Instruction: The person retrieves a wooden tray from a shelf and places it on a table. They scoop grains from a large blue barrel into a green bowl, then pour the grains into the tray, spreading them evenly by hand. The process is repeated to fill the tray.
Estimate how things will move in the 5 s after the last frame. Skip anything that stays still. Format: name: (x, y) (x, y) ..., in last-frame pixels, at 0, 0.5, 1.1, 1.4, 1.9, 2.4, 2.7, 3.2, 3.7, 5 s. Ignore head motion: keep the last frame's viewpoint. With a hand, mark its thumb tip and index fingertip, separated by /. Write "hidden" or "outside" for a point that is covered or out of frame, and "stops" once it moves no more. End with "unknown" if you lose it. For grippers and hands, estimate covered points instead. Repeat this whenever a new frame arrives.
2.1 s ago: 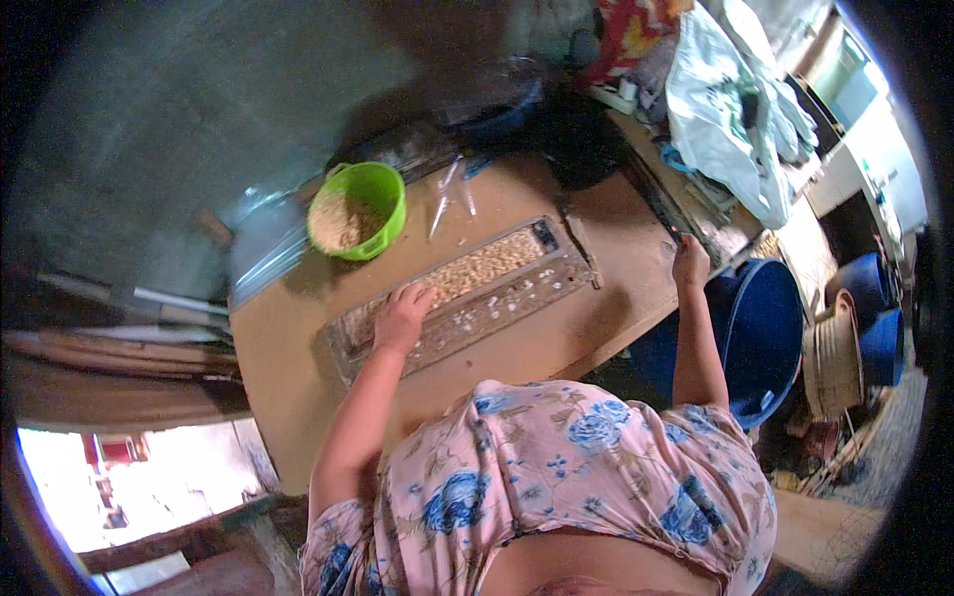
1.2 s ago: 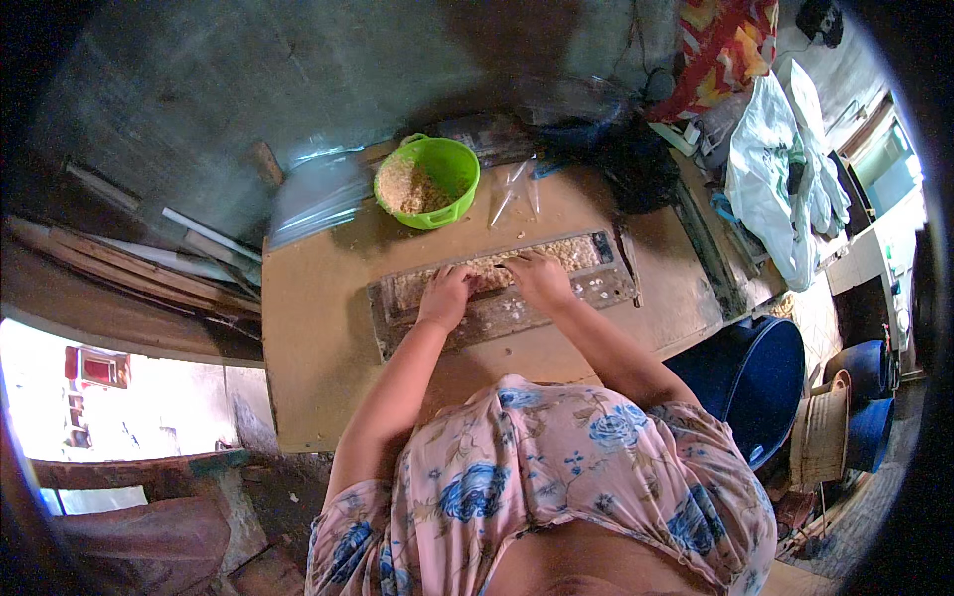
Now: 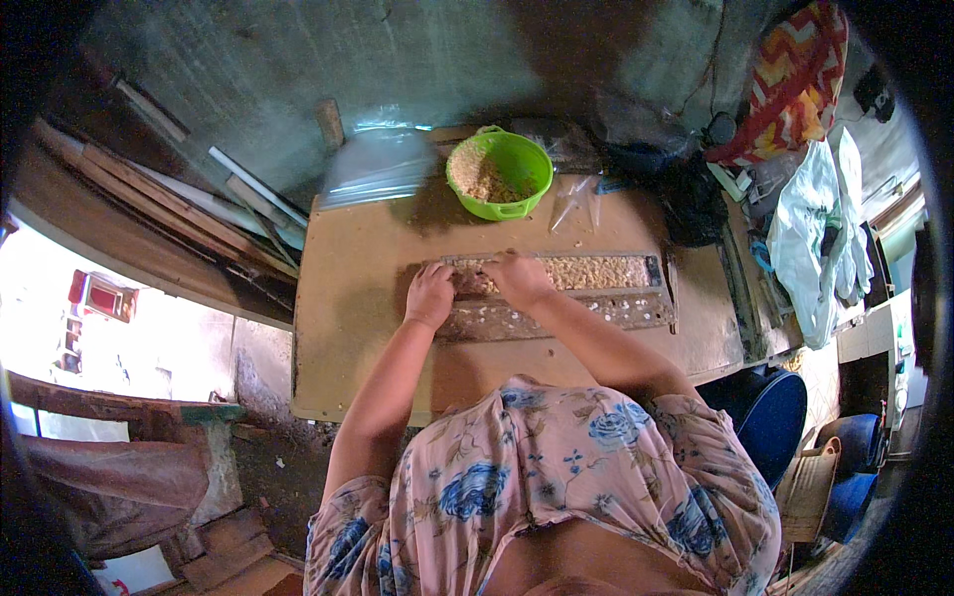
long wooden tray frame: (544, 276) (544, 276) (544, 276) (544, 276) (544, 276) (544, 276) (544, 276) (544, 276) (544, 276) (540, 313)
small thin metal tool: (480, 270) (465, 269) (592, 227) (658, 263) (637, 278) (627, 274) (605, 273) (717, 294) (729, 347) hidden
left hand: (449, 286)/(450, 276) (454, 289)/(448, 281) (492, 283)/(493, 258) (586, 284)/(591, 253) (580, 296)/(582, 251) (561, 298)/(562, 251) (560, 300)/(563, 252) (585, 309)/(596, 268) (481, 283)/(466, 245) (459, 325)/(429, 282)
right hand: (497, 278)/(487, 274) (481, 277)/(473, 273) (603, 241)/(601, 233) (661, 273)/(661, 269) (648, 290)/(644, 281) (635, 287)/(632, 280) (614, 286)/(609, 278) (718, 304)/(720, 301) (728, 350)/(730, 351) (643, 317)/(661, 277)

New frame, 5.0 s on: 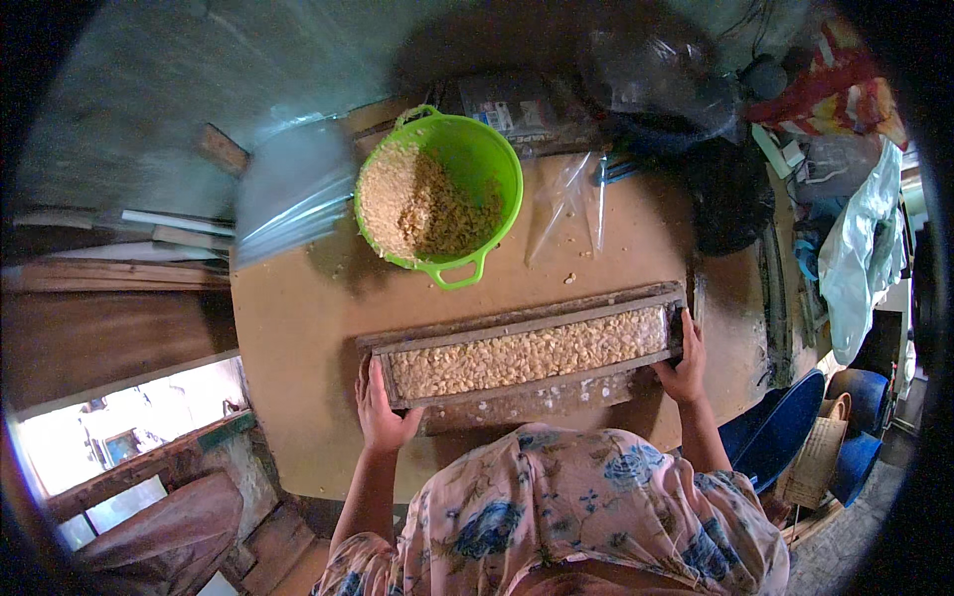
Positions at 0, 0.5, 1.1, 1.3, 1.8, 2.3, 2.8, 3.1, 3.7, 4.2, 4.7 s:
long wooden tray frame: (525, 355) (527, 351) (528, 332) (527, 322) (534, 380) (537, 365) (536, 387) (536, 392) (540, 390) (536, 371) (536, 371)
clear plastic sheet: (568, 204) (568, 204) (568, 204) (568, 204) (568, 204) (568, 204) (568, 204) (568, 204) (568, 204) (570, 204) (672, 210)
left hand: (421, 398)/(373, 358) (417, 398)/(370, 358) (419, 390)/(373, 349) (415, 388)/(368, 348) (425, 446)/(384, 415) (425, 425)/(384, 397) (421, 435)/(382, 409) (424, 441)/(382, 412) (428, 441)/(382, 411) outside/(532, 579) outside
right hand: (656, 357)/(684, 308) (657, 356)/(687, 307) (651, 345)/(685, 297) (655, 340)/(691, 291) (658, 394)/(693, 348) (650, 382)/(689, 340) (660, 389)/(689, 350) (665, 389)/(690, 352) (679, 390)/(696, 351) (584, 205)/(593, 174) (676, 130)/(671, 113)

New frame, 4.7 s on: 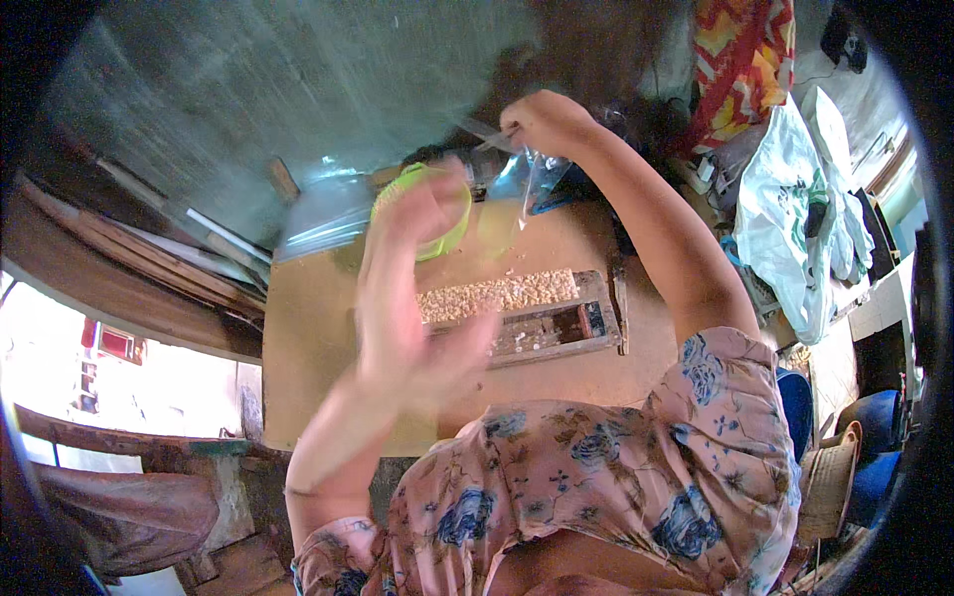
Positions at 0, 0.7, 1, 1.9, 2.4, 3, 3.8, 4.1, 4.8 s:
clear plastic sheet: (519, 171) (463, 162) (404, 233) (485, 329) (481, 349) (477, 350) (482, 345) (483, 345) (496, 338)
short wooden stick: (620, 305) (620, 305) (620, 305) (620, 305) (620, 305) (620, 305) (620, 305) (620, 305) (608, 290)
left hand: (514, 324)/(474, 217) (410, 146)/(410, 148) (413, 197)/(410, 195) (383, 317)/(382, 313) (378, 333)/(375, 311) (376, 390)/(380, 354) (395, 379)/(384, 363) (396, 378)/(384, 364) (478, 367)/(476, 353)
right hand: (511, 132)/(513, 127) (582, 92)/(571, 40) (506, 175)/(494, 145) (570, 271)/(566, 263) (600, 308)/(585, 288) (603, 338)/(585, 320) (589, 323)/(588, 323) (589, 327)/(589, 325) (616, 318)/(619, 318)

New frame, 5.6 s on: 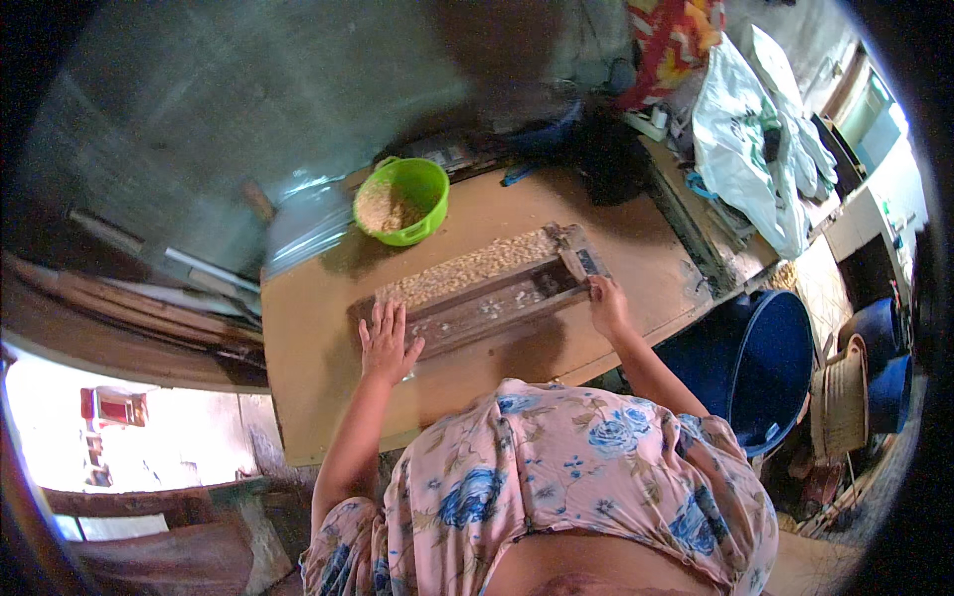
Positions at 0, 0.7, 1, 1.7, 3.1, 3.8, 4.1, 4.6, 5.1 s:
green plastic bowl with handles: (401, 201) (410, 200) (411, 185) (702, 418) (734, 404) (725, 351) (703, 324) (755, 356) (786, 365)
left hand: (421, 342)/(402, 305) (373, 365)/(347, 345) (368, 365)/(343, 345) (644, 430)/(647, 432) (743, 307)/(740, 291) (745, 308)/(740, 300) (743, 307)/(740, 300) (742, 305)/(737, 297) (756, 365)/(749, 354)
right hand: (596, 289)/(595, 278) (438, 201)/(449, 201) (455, 208)/(462, 199) (701, 448)/(705, 430) (735, 402)/(731, 433) (712, 335)/(701, 347) (706, 341)/(697, 344) (750, 378)/(763, 371) (776, 396)/(781, 392)

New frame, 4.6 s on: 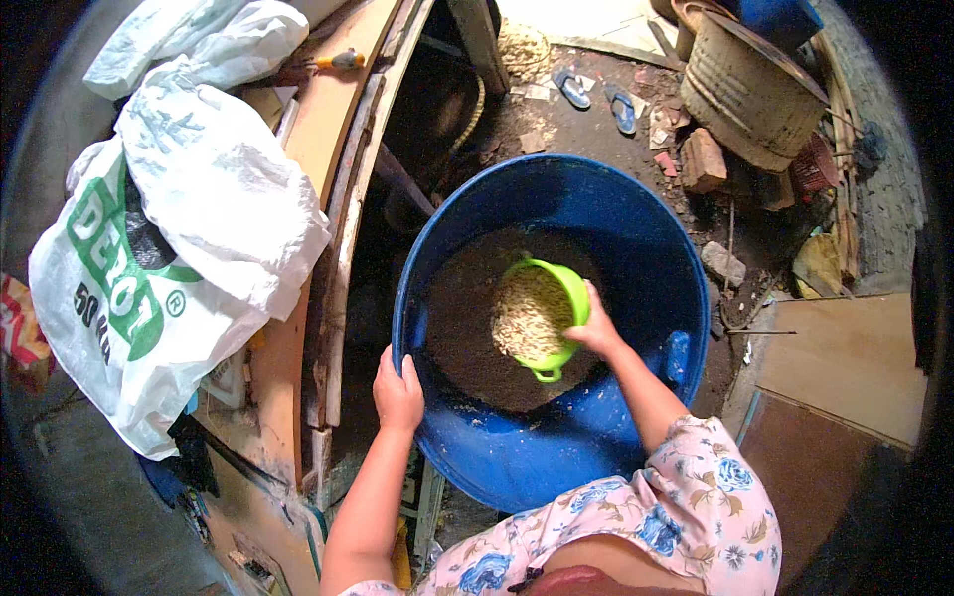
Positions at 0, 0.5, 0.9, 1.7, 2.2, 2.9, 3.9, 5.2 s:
green plastic bowl with handles: (540, 314) (571, 340) (570, 375) (575, 435) (563, 466) (434, 461) (359, 487) (362, 566)
left hand: (406, 358)/(396, 345) (520, 404)/(497, 388) (513, 443)/(506, 411) (527, 495)/(517, 455) (579, 541)/(518, 517) (481, 516)/(401, 485) (377, 537)/(347, 499) outside/(360, 563)
right hand: (568, 334)/(586, 281) (612, 388)/(630, 334) (699, 335)/(645, 308) (699, 401)/(636, 340) (675, 405)/(529, 265) (471, 413)/(387, 343) (368, 448)/(329, 384) (362, 555)/(322, 504)

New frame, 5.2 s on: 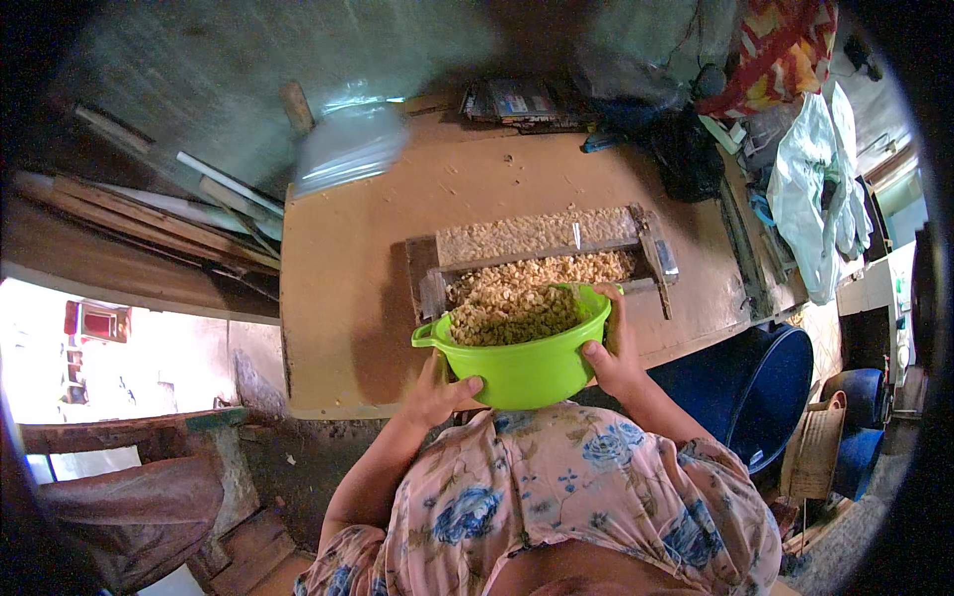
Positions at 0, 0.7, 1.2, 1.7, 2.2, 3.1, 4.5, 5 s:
green plastic bowl with handles: (519, 343) (557, 339) (610, 326) (622, 329) (540, 199) (471, 200) (358, 232) (364, 213)
left hand: (480, 382)/(474, 330) (522, 377)/(514, 328) (578, 359)/(567, 317) (578, 360)/(573, 330) (484, 222)/(483, 214) (441, 234)/(397, 212) (343, 262)/(334, 265) (353, 253)/(350, 257)
right hand: (581, 346)/(602, 287) (625, 350)/(636, 294) (671, 333)/(679, 289) (687, 338)/(691, 290) (630, 217)/(625, 162) (472, 175)/(438, 180) (536, 278)/(537, 269) (470, 302)/(460, 301)

